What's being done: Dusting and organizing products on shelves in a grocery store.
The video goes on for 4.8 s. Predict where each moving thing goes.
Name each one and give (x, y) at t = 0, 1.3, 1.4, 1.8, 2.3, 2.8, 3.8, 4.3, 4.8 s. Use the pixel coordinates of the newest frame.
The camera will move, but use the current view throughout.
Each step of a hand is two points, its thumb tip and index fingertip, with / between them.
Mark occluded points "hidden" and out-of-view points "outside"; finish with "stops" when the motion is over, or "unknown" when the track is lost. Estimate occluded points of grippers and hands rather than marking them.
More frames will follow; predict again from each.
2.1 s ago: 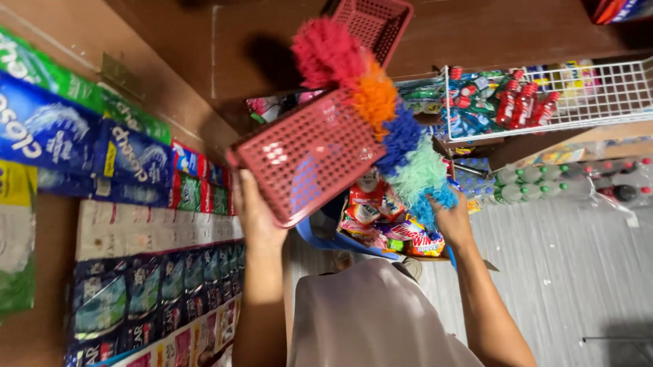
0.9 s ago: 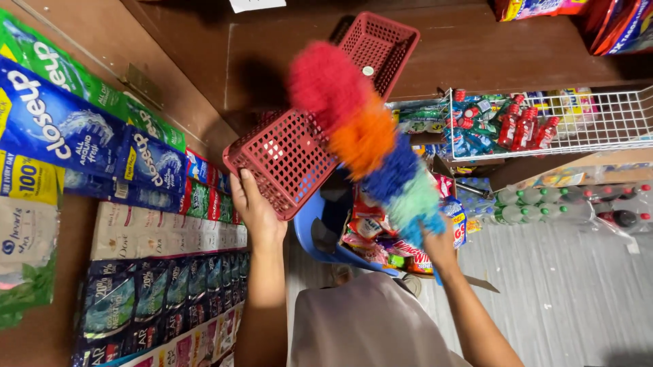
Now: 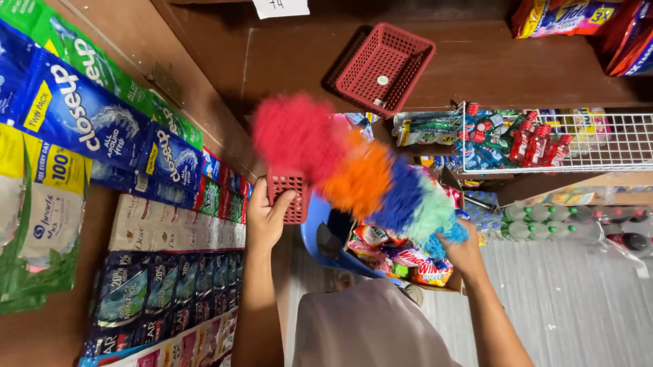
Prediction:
multicolored fluffy duster: (391, 197) (392, 195) (402, 176) (384, 181) (379, 199) (395, 198) (438, 200) (471, 180) (481, 132)
maroon plastic basket: (290, 192) (286, 187) (293, 178) (293, 175) (285, 201) (274, 161) (300, 156) (271, 104) (264, 59)
left hand: (291, 192)/(284, 179) (292, 195)/(290, 180) (292, 194)/(290, 179) (291, 188)/(288, 175) (269, 168)/(266, 153) (238, 157)/(257, 141) (265, 182)/(265, 160) (293, 157)/(293, 144) (274, 93)/(284, 83)
right hand: (437, 227)/(438, 221) (453, 242)/(456, 233) (454, 236)/(457, 230) (444, 240)/(446, 234) (425, 238)/(425, 232) (428, 245)/(433, 236) (454, 250)/(453, 246) (479, 238)/(477, 229) (478, 196)/(478, 188)

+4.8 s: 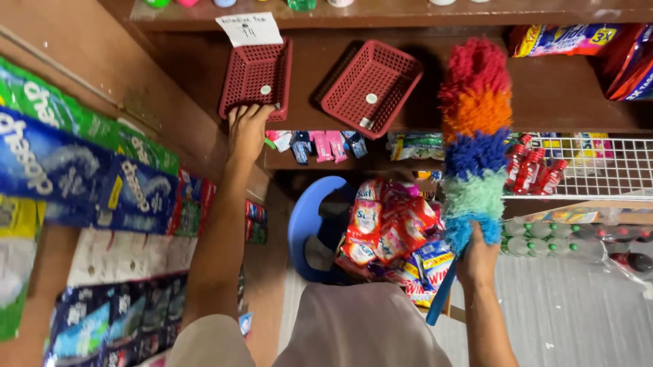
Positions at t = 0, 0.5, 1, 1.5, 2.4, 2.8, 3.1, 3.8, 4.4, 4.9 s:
multicolored fluffy duster: (475, 155) (472, 155) (474, 156) (463, 152) (447, 153) (445, 152) (449, 154) (436, 195) (408, 247) (413, 255)
maroon plastic basket: (372, 89) (372, 89) (372, 89) (374, 88) (327, 75) (325, 79) (331, 75) stops
cardboard box of detergent packets: (396, 236) (396, 236) (396, 236) (396, 236) (396, 236) (396, 236) (396, 236) (406, 257) (430, 254) (434, 256)
left hand: (264, 116)/(274, 106) (266, 113)/(275, 103) (269, 122)/(276, 108) (343, 129)/(351, 114) (316, 118)/(321, 110) (316, 121)/(318, 112) (331, 131)/(324, 110) (374, 236)/(373, 236) (394, 261)/(389, 244) (392, 260)/(387, 247)
right hand: (473, 220)/(474, 212) (464, 219)/(467, 211) (466, 222)/(466, 215) (456, 217)/(458, 211) (446, 220)/(447, 214) (444, 218)/(445, 210) (444, 222)/(446, 213) (439, 272)/(437, 268) (443, 329)/(444, 309) (465, 335)/(461, 309)

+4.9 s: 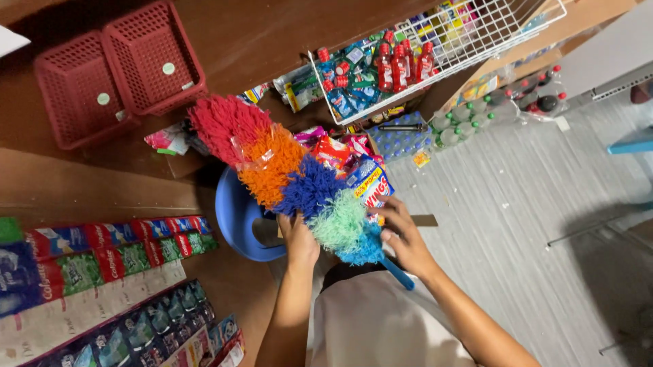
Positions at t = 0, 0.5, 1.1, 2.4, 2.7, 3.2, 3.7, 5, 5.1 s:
multicolored fluffy duster: (307, 188) (342, 165) (450, 51) (388, 6) outside (409, 84) outside (341, 14) (351, 58)
small blue mouthwash bottle with red cap: hidden hidden hidden (354, 43) (418, 78) (441, 61) (473, 38) (464, 58) (464, 62)
cardboard box of detergent packets: (332, 178) (328, 179) (440, 132) stops
left hand: (302, 202)/(294, 193) (337, 180)/(332, 171) (375, 83)/(366, 80) (360, 32)/(340, 32) (394, 74)/(397, 64) (443, 82)/(429, 32) (440, 75)/(413, 7) (447, 54)/(436, 44) (448, 47)/(442, 38)
right hand: (379, 233)/(372, 212) (407, 219)/(394, 219) (505, 123)/(498, 118) (485, 25)/(470, 22) outside (501, 26)/(488, 25) outside outside (456, 18)/(439, 15)

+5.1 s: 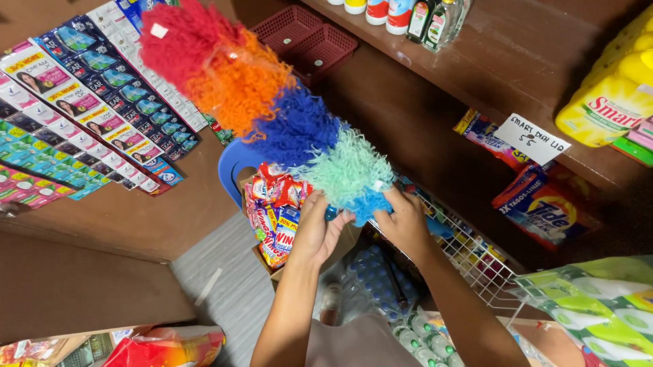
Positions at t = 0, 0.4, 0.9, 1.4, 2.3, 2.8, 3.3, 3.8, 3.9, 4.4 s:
multicolored fluffy duster: (296, 127) (368, 70) (328, 99) (297, 140) (312, 96) (308, 91) (259, 163) (283, 126) (268, 157) (371, 108)
small blue mouthwash bottle with red cap: (332, 211) (336, 195) (331, 201) (332, 216) (329, 205) (318, 198) (322, 202) (325, 205) (325, 202) (325, 190)
left hand: (333, 191)/(342, 187) (320, 193)/(340, 187) (319, 204)/(336, 198) (300, 193)/(342, 189) (317, 193)/(331, 187) (303, 191)/(322, 185) (316, 187)/(329, 176) (308, 189)/(327, 181) (314, 187)/(332, 176) (313, 190)/(321, 170)
right hand: (380, 203)/(373, 188) (412, 188)/(410, 167) (403, 196)/(402, 181) (390, 213)/(390, 208) (379, 205)/(377, 187) (383, 204)/(382, 187) (355, 224)/(348, 211) (374, 202)/(369, 184) (359, 222)/(354, 207) (419, 196)/(424, 185)

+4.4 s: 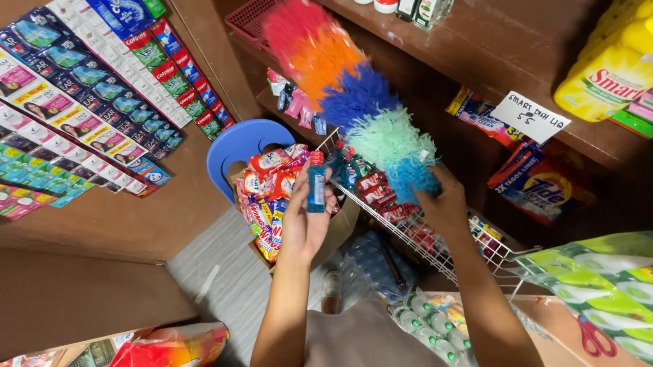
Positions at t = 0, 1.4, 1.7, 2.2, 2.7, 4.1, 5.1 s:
multicolored fluffy duster: (359, 99) (386, 122) (385, 115) (386, 121) (398, 124) stops
small blue mouthwash bottle with red cap: (316, 183) (354, 163) (369, 152) (345, 145) (390, 130) outside (475, 11)
left hand: (304, 184)/(311, 164) (361, 169)/(354, 145) (375, 160)/(368, 135) (361, 161)/(352, 135) (400, 152)/(378, 98) (439, 51)/(436, 28) (364, 120)/(361, 114)
right hand: (410, 186)/(415, 175) (388, 199)/(404, 173) (404, 196)/(403, 169) (398, 206)/(410, 176) (398, 153)/(409, 120) outside (433, 170)/(437, 163)

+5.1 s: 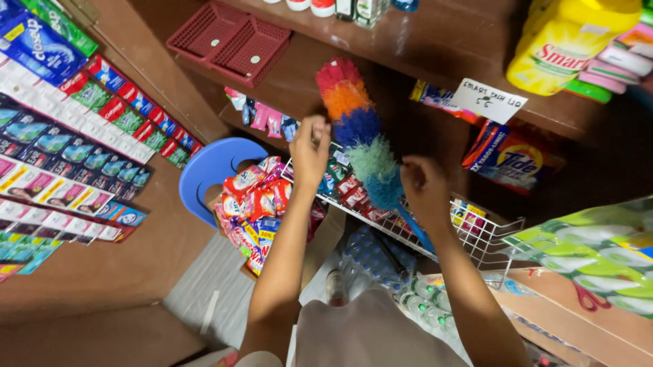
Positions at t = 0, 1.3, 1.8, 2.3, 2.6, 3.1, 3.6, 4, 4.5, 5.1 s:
multicolored fluffy duster: (357, 128) (305, 146) (283, 141) (246, 125) (197, 199) (200, 190) (220, 90) (212, 107) (185, 175) (212, 80)
small blue mouthwash bottle with red cap: hidden (334, 215) (326, 229) (296, 216) (284, 168) (282, 163) (298, 189) (294, 194) (292, 155) (293, 188)
left hand: (326, 129)/(322, 123) (327, 202)/(332, 199) (315, 219)/(324, 210) (286, 206)/(294, 198) (274, 191)/(284, 188) (276, 183)/(283, 177) (251, 186)/(289, 159) (238, 189)/(283, 159) (242, 187)/(271, 167) (271, 175)/(286, 160)
right hand: (404, 169)/(406, 161) (390, 216)/(390, 202) (379, 221)/(373, 210) (341, 213)/(339, 205) (323, 227)/(321, 219) (327, 220)/(324, 205) (338, 182)/(336, 165) (344, 196)/(339, 185) (322, 210)/(316, 195) (329, 175)/(326, 160)

